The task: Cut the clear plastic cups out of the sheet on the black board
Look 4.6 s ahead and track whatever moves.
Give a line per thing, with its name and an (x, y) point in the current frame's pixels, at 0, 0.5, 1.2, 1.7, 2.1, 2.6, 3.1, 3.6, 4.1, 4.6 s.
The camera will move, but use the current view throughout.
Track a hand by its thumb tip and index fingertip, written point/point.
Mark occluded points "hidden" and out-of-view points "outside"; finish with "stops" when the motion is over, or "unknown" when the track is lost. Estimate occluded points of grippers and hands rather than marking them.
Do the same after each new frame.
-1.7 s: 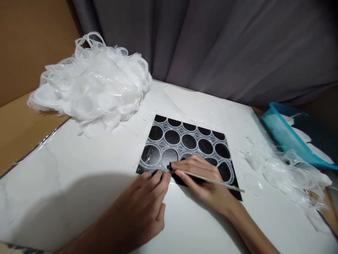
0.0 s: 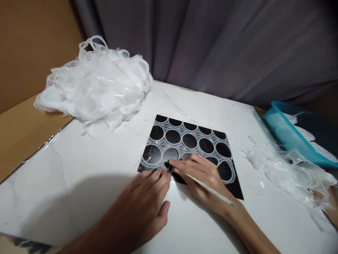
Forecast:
white craft knife: (207, 188) (242, 183) (287, 171) (287, 176) (280, 185) (267, 185) (305, 112) (255, 157) (250, 162) (256, 174)
bunch of clear plastic rings: hidden hidden hidden hidden hidden (234, 156) (271, 103) (218, 148) stops
left hand: (166, 196)/(172, 176) (158, 198)/(168, 180) (222, 188)/(219, 182) (233, 186)/(237, 167) (234, 185)/(236, 168) (233, 187)/(235, 169) (236, 191)/(238, 171) (211, 178)/(215, 160) stops
right hand: (180, 172)/(169, 162) (218, 184)/(207, 180) (258, 165)/(247, 161) (252, 170)/(242, 165) (250, 175)/(240, 165) (242, 166)/(235, 155) (284, 102)/(274, 97) (228, 154)/(223, 152) (224, 159)/(218, 157) (225, 165)/(216, 157)

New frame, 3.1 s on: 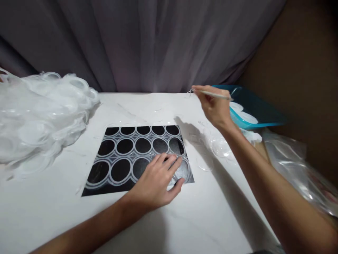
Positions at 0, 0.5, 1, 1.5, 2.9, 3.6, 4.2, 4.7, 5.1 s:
white craft knife: (213, 95) (187, 143) (183, 149) (186, 159) (191, 89) (164, 147) (165, 148) (163, 152) (163, 152)
bunch of clear plastic rings: (191, 92) (159, 144) (158, 146) (158, 146) (170, 85) (140, 145) stops
left hand: (182, 178)/(184, 159) (160, 174)/(162, 156) (160, 175)/(162, 157) (159, 175)/(162, 158) (162, 178)/(164, 157) (138, 175)/(141, 157) stops
right hand: (197, 90)/(192, 88) (166, 148)/(165, 146) (165, 154)/(162, 152) (167, 159)/(156, 154) (176, 85)/(175, 82) (146, 152)/(146, 151) (147, 154)/(145, 153) (146, 155)/(137, 153) (147, 155)/(138, 153)

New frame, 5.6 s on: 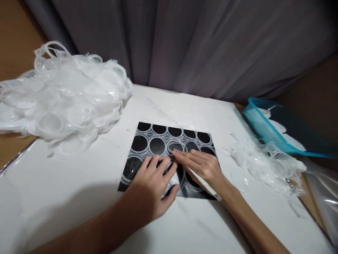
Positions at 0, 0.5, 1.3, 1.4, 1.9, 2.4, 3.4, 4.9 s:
white craft knife: (200, 180) (201, 155) (214, 146) (201, 149) (186, 151) (187, 166) (187, 155) (182, 151)
bunch of clear plastic rings: (176, 149) (170, 145) (173, 132) (161, 140) (157, 147) (158, 147) (158, 148) (153, 145)
left hand: (176, 183)/(178, 165) (177, 184)/(178, 162) (175, 186)/(176, 163) (175, 186)/(175, 164) (161, 178)/(159, 159) (163, 179)/(160, 161) (156, 174)/(160, 160) (154, 178)/(158, 160)
right hand: (186, 164)/(173, 153) (182, 151)/(173, 146) (185, 144)/(181, 139) (174, 146)/(169, 141) (164, 154)/(162, 151) (166, 161)/(154, 155) (165, 157)/(159, 153) (163, 155)/(156, 152)

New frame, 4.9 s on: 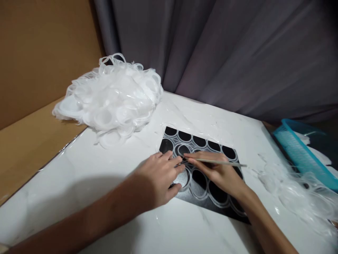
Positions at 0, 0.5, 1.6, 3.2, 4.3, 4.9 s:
white craft knife: (215, 162) (195, 150) (186, 174) (254, 185) (250, 214) outside
clear plastic sheet of molded circles: (200, 164) (200, 164) (200, 164) (201, 177) stops
bunch of clear plastic rings: (184, 151) (168, 147) (161, 148) (215, 184) (224, 200) (298, 199)
left hand: (181, 184)/(185, 166) (186, 191)/(181, 166) (185, 192)/(167, 160) (157, 192)/(167, 180) (217, 187)/(210, 189) (252, 199)/(254, 186)
right hand: (193, 162)/(186, 158) (173, 153)/(168, 149) (174, 156)/(164, 149) (230, 179)/(215, 173) (236, 219)/(215, 206) (320, 201)/(292, 193)

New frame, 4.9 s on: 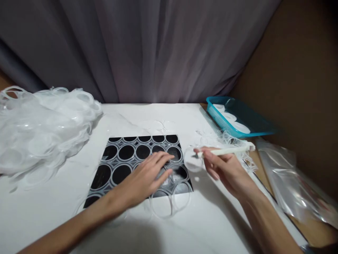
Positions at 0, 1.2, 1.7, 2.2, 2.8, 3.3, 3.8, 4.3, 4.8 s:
white craft knife: (223, 151) (202, 173) (200, 128) (184, 150) (182, 145) (179, 151) (181, 158) (179, 152) (171, 175)
bunch of clear plastic rings: (193, 159) (175, 155) (178, 131) (160, 152) (161, 152) (160, 166) (157, 173) (158, 169) (151, 184)
left hand: (171, 173)/(176, 161) (177, 184)/(178, 167) (177, 184)/(180, 168) (160, 181)/(162, 163) (160, 180)/(162, 163) (151, 173)/(151, 163) (143, 161)/(143, 167) (151, 181)/(156, 172) (147, 167)/(147, 175)
right hand: (200, 154)/(192, 155) (185, 166)/(174, 160) (186, 126)/(181, 120) (169, 153)/(166, 152) (167, 150)/(168, 150) (168, 158)/(167, 159) (172, 171)/(170, 172) (168, 160)/(166, 161) (165, 188)/(161, 189)

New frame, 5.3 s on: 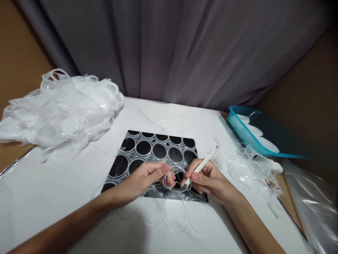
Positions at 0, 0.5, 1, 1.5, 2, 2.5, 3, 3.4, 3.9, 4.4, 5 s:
white craft knife: (201, 166) (202, 163) (202, 162) (202, 161) (228, 156) (204, 159) (202, 192) (198, 158) (208, 133) (184, 157) (183, 164)
bunch of clear plastic rings: (176, 179) (178, 176) (179, 176) (180, 175) (193, 145) (182, 156) (182, 157) (179, 142) (182, 130) (163, 149) (161, 151)
left hand: (171, 165)/(171, 184) (171, 172)/(171, 169) (169, 170)/(169, 172) (172, 173)/(168, 172) (172, 186)/(175, 172) (177, 190)/(177, 166) (176, 191)/(176, 169) (177, 192)/(178, 167) (174, 193)/(176, 165) (157, 183)/(159, 162) (157, 181)/(159, 163)
right hand: (191, 175)/(187, 177) (191, 169)/(187, 170) (191, 166)/(187, 169) (191, 167)/(186, 170) (198, 151)/(195, 147) (183, 163)/(180, 159) (185, 174)/(174, 162) (188, 147)/(179, 136) (187, 127)/(185, 125) (166, 158)/(161, 155) (166, 164)/(157, 159)

